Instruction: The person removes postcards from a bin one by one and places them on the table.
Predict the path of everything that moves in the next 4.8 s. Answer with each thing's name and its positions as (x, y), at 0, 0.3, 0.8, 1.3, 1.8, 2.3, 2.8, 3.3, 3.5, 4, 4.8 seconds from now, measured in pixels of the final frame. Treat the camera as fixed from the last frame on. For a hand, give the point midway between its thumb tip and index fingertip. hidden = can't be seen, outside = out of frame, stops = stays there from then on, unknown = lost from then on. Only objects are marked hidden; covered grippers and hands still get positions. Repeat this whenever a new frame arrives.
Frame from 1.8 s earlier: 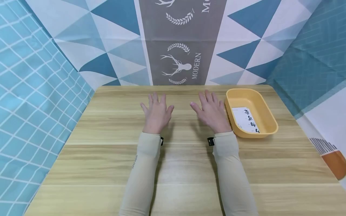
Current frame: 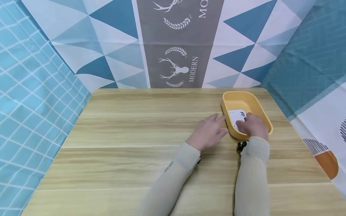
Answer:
white postcard with bold black calligraphy: (239, 122) (239, 122) (239, 122) (239, 122) (247, 121) (246, 121) (247, 119) (249, 117) (248, 116) (246, 107) (216, 116)
left hand: (224, 123) (238, 131) (239, 133) (251, 129) (247, 124) (245, 124) (248, 126) (246, 121) (249, 120) (238, 101) (209, 113)
right hand: (241, 121) (250, 111) (265, 113) (268, 120) (268, 119) (267, 118) stops

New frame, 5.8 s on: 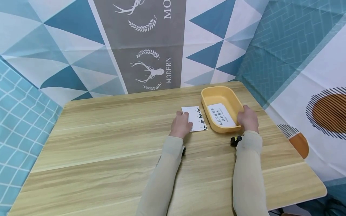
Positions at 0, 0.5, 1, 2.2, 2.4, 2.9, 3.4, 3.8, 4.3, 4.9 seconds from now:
left hand: (186, 120) (186, 122) (185, 123) (186, 125) (185, 125) (186, 124) (186, 123) (186, 124) (197, 118) (226, 123)

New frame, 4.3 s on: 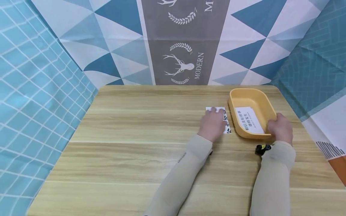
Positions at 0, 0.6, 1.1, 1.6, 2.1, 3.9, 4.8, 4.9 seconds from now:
white postcard with two lines of gray text: (249, 121) (249, 121) (249, 120) (249, 120) (249, 120) (255, 111) (213, 110) (213, 113)
left hand: (224, 118) (255, 127) (253, 127) (254, 127) (254, 127) (257, 117) (205, 109) (204, 111)

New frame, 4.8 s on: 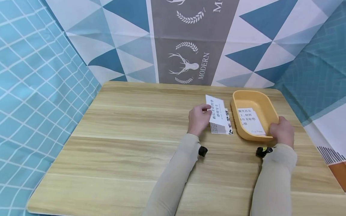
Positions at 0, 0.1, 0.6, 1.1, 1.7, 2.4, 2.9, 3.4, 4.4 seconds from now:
white postcard with two lines of gray text: (217, 110) (217, 113) (216, 118) (214, 120) stops
left hand: (210, 109) (208, 111) (206, 118) (204, 119) stops

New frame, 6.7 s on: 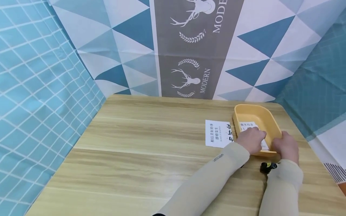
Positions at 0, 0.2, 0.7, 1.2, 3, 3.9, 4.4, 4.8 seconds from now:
white postcard with four lines of text and signature: (253, 135) (253, 135) (254, 135) (253, 132) (261, 115) (213, 125) (211, 131) (210, 132)
left hand: (261, 145) (258, 145) (259, 145) (259, 144) (250, 114) (205, 124) (202, 130) (201, 131)

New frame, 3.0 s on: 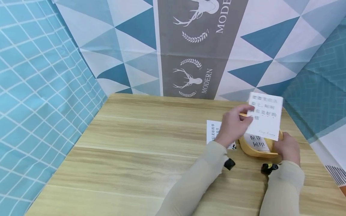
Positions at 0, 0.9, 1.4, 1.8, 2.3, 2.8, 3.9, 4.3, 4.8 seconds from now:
white postcard with four lines of text and signature: (264, 116) (215, 125) (212, 132) stops
left hand: (252, 115) (207, 124) (204, 130) (203, 132) (201, 132) (200, 132) (202, 134) (202, 134) (202, 131)

